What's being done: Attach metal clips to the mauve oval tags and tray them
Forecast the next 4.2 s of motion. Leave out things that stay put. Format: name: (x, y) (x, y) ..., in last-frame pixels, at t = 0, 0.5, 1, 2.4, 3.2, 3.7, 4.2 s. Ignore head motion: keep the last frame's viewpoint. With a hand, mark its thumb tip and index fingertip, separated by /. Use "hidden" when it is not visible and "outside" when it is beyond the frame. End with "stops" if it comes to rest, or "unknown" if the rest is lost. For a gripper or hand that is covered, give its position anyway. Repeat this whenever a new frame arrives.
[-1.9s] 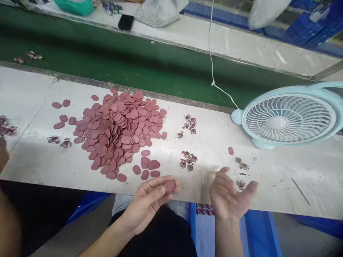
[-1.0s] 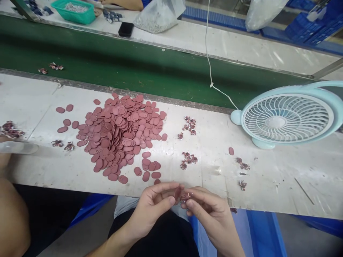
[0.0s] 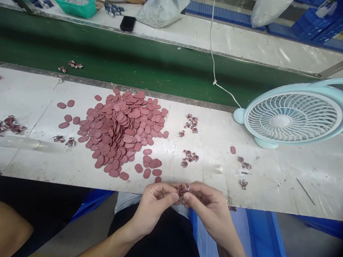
mauve oval tag: (181, 190) (180, 188) (245, 216) (230, 216) (227, 217) hidden hidden
small metal clip: (185, 188) (186, 186) (252, 223) (231, 221) (228, 220) hidden hidden
mauve oval tag: hidden hidden hidden (167, 173) (165, 174) (170, 178) (180, 185)
clear plastic glue bottle: (226, 170) (226, 170) (226, 170) (226, 170) (226, 170) (226, 170) (232, 179)
left hand: (180, 194)/(179, 199) (179, 192)/(179, 192) (154, 168)/(157, 163) (166, 171)/(167, 165) (164, 172)/(164, 165) (169, 178)/(169, 172) (177, 188)/(182, 179)
right hand: (184, 195)/(181, 191) (187, 189)/(183, 184) (255, 220)/(250, 217) (227, 215)/(229, 214) (221, 214)/(223, 214) (259, 217)/(244, 221) (244, 175)/(229, 171)

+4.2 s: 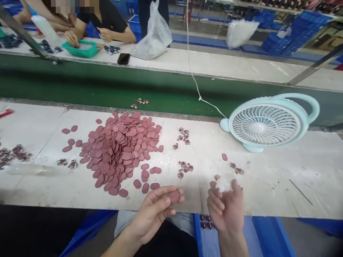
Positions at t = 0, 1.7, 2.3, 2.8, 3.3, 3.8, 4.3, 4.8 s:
mauve oval tag: (175, 196) (177, 201) (169, 193) (154, 189) (150, 190) (153, 194) (167, 195) (174, 202)
small metal clip: hidden hidden hidden hidden hidden (188, 166) (204, 182) (196, 193)
clear plastic glue bottle: (225, 185) (213, 213) (222, 176) stops
bunch of metal clips: (140, 103) (140, 103) (140, 103) (178, 106) (184, 118) (183, 133) stops
left hand: (172, 198)/(176, 189) (176, 201)/(180, 193) (166, 195)/(170, 187) (149, 189)/(154, 181) (147, 188)/(152, 181) (151, 193)/(156, 187) (164, 194)/(169, 189) (171, 200)/(177, 194)
right hand: (231, 180)/(218, 177) (200, 210)/(200, 197) (253, 186)/(236, 177) (172, 105)/(176, 100) (179, 118)/(180, 115) (191, 163)/(187, 162) (204, 182)/(203, 180) (199, 192)/(196, 191)

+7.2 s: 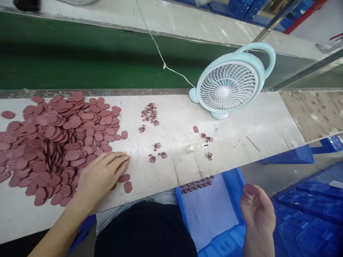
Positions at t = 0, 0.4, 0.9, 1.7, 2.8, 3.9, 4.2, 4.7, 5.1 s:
mauve oval tag: (251, 190) (220, 186) (217, 191) (213, 184) (143, 199) (137, 193) (140, 194) (141, 190) (142, 188)
small metal clip: hidden hidden (216, 196) (207, 203) stops
mauve oval tag: hidden (119, 167) (118, 176) (134, 176) (139, 173) stops
small metal clip: hidden hidden hidden hidden (156, 157) (146, 192) (137, 193) (140, 189) (140, 186)
left hand: (125, 164)/(127, 159) (119, 166)/(121, 160) (118, 174)/(119, 166) (134, 185)/(135, 174) (139, 201)/(144, 195) (134, 200)/(137, 184) (140, 201)/(136, 199) (140, 196)/(142, 196) (141, 194)/(143, 195)
right hand: (255, 190)/(249, 188) (217, 183)/(217, 182) (214, 188)/(214, 187) (212, 185)/(212, 182) (148, 194)/(143, 196) (152, 191)/(153, 188) (142, 196)/(144, 193) (144, 193)/(142, 188) (145, 191)/(144, 185)

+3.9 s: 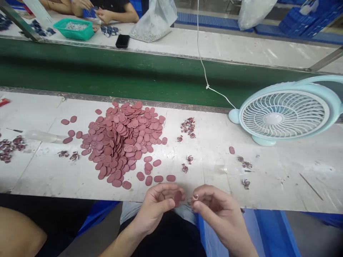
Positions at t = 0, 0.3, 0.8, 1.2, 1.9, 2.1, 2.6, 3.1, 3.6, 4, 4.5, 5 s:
mauve oval tag: (177, 197) (181, 199) (181, 196) (183, 194) (198, 192) (237, 202) (262, 232) (242, 217) hidden hidden hidden hidden
small metal clip: (231, 242) (231, 242) (231, 242) (231, 242) (231, 242) (231, 242) (231, 242) (231, 242) (232, 243) (234, 243) (203, 178) (203, 178)
small metal clip: (194, 199) (186, 197) (187, 194) (188, 192) (206, 192) (245, 204) (260, 231) (244, 220) hidden hidden hidden hidden
mauve oval tag: (156, 163) (156, 163) (156, 163) (156, 163) (156, 163) (159, 163) (158, 159) (159, 171) (154, 167) (153, 168) (172, 190) (186, 200)
clear plastic glue bottle: (228, 169) (228, 169) (228, 169) (228, 169) (228, 169) (228, 169) (228, 169) (228, 169) (228, 169) (228, 169) (228, 169) (237, 181)
left hand: (176, 202)/(177, 188) (181, 205)/(177, 202) (178, 200)/(181, 201) (180, 199)/(182, 201) (174, 189)/(176, 183) (160, 170)/(163, 164) (159, 161)/(158, 154) (160, 169)/(159, 165) (155, 166)/(155, 158) (155, 168)/(154, 159) (172, 191)/(175, 180) (182, 197)/(185, 188)
right hand: (193, 200)/(193, 198) (184, 201)/(184, 199) (186, 199)/(185, 194) (187, 197)/(187, 192) (207, 193)/(204, 188) (245, 207)/(244, 202) (261, 226)/(261, 227) (241, 216)/(243, 216) (233, 238)/(235, 239) (229, 235)/(233, 242) (233, 181)/(226, 186) (249, 174)/(231, 172)

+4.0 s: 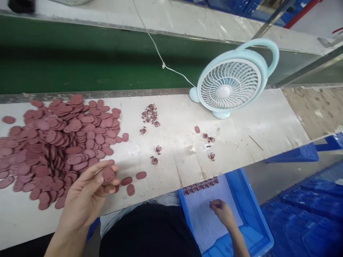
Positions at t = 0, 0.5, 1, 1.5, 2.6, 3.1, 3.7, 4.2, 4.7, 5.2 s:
small metal clip: (212, 205) (173, 164) (173, 164) (173, 164) (173, 164) (173, 164) (173, 164) (173, 166) (155, 194) (153, 190)
mauve oval tag: (108, 174) (132, 192) (147, 197) (151, 196) (147, 198) (146, 197) (135, 190) (138, 192) (144, 199) (142, 197)
clear plastic glue bottle: (197, 148) (197, 148) (202, 157) (196, 189) (198, 192) (204, 175) (199, 148) stops
left hand: (108, 174)/(107, 163) (132, 193)/(135, 179) (144, 195)/(148, 183) (150, 199)/(156, 184) (145, 202)/(153, 186) (146, 199)/(152, 185) (134, 191)/(140, 180) (137, 193)/(142, 183) (146, 206)/(145, 192) (145, 200)/(145, 203)
right hand: (208, 200)/(211, 204) (196, 159)/(192, 165) (206, 149)/(191, 152) (180, 194)/(179, 180) (178, 196)/(176, 183) (195, 176)/(187, 169) (193, 159)/(186, 157) (172, 168)/(175, 168) (153, 201)/(149, 195) (150, 199)/(149, 195)

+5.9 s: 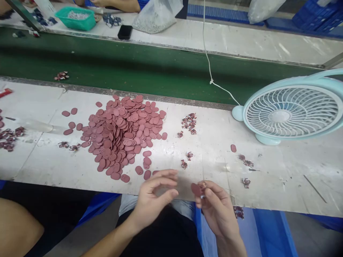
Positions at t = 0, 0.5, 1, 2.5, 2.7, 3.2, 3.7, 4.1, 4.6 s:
small metal clip: (203, 190) (286, 229) (253, 216) hidden hidden hidden hidden hidden hidden
mauve oval tag: (196, 189) (274, 223) (249, 213) hidden hidden hidden hidden hidden hidden
clear plastic glue bottle: (232, 168) (232, 168) (232, 168) (231, 191) (224, 194) (227, 194) (221, 202) (217, 202) (224, 205)
left hand: (175, 189)/(176, 185) (157, 164)/(158, 160) (159, 163)/(162, 159) (177, 184)/(182, 181) (179, 188)/(184, 184) (176, 192)/(184, 185) stops
right hand: (206, 189)/(202, 185) (279, 229)/(278, 226) (248, 209)/(249, 209) (247, 192)/(221, 181) (226, 197)/(209, 184) (226, 199)/(212, 185) (207, 200)/(208, 188) (201, 198)/(205, 187) (208, 207)/(205, 189)

